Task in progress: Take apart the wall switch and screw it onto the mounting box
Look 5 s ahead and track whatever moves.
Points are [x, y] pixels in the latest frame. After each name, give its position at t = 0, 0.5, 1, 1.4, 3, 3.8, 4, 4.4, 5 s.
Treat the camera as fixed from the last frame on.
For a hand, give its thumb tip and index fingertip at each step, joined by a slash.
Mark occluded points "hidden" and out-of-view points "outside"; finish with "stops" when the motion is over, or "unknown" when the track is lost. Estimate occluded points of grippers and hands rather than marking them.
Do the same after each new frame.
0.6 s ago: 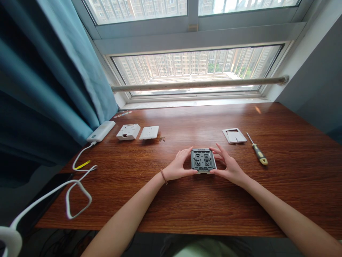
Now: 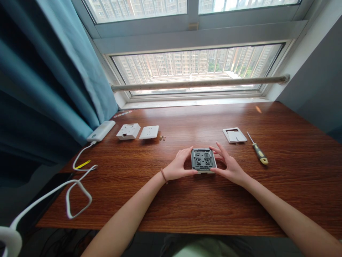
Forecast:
yellow and gray screwdriver: [259, 151] [259, 151] [259, 151] [259, 151] hidden [259, 142] [259, 142] [259, 143] [240, 127]
small metal screw: hidden hidden hidden hidden hidden hidden hidden [170, 139] [198, 148]

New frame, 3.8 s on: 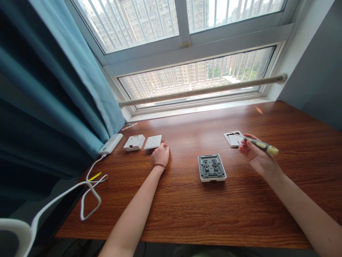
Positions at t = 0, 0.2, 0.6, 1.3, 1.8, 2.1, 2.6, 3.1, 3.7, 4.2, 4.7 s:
yellow and gray screwdriver: [259, 144] [258, 145] [259, 145] [233, 132] [220, 137] [220, 138] [217, 144] [209, 148] [210, 146] [209, 148] [199, 149]
small metal screw: hidden hidden [173, 147] [198, 155] [199, 158] [199, 159] [201, 160] [203, 163] stops
left hand: [169, 147]/[166, 147] [168, 147]/[167, 148] [172, 148]/[171, 149] [198, 157]/[200, 154] [200, 162]/[200, 162] [200, 162]/[201, 161] [202, 163]/[202, 162] [204, 165]/[205, 165] stops
right hand: [248, 142]/[246, 135] [247, 141]/[246, 136] [247, 142]/[245, 136] [222, 140]/[224, 132] [213, 143]/[215, 142] [212, 144]/[215, 142] [210, 151]/[212, 146] [207, 155]/[210, 131] [209, 155]/[214, 126] [209, 154]/[213, 127] [201, 142]/[199, 132]

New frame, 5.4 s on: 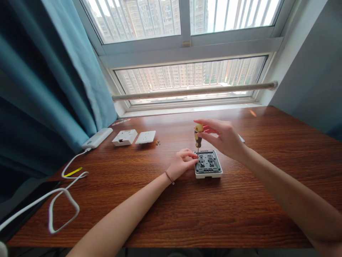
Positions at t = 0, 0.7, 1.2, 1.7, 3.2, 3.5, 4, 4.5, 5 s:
yellow and gray screwdriver: [198, 137] [194, 136] [192, 137] [192, 138] [190, 137] [195, 138] stops
left hand: [198, 159]/[198, 157] [200, 137]/[195, 123] [196, 136]/[195, 119] [200, 138]/[195, 121] [200, 140]/[196, 126] [204, 144]/[201, 121] [201, 144]/[202, 123] [202, 144]/[198, 125] [203, 145]/[202, 127]
right hand: [199, 134]/[193, 123] [208, 151]/[209, 135] [212, 183]/[204, 149] [212, 179]/[202, 153] [211, 175]/[202, 154] [211, 175]/[202, 154] [211, 175]/[202, 155] [209, 174]/[202, 155] [205, 176]/[200, 155]

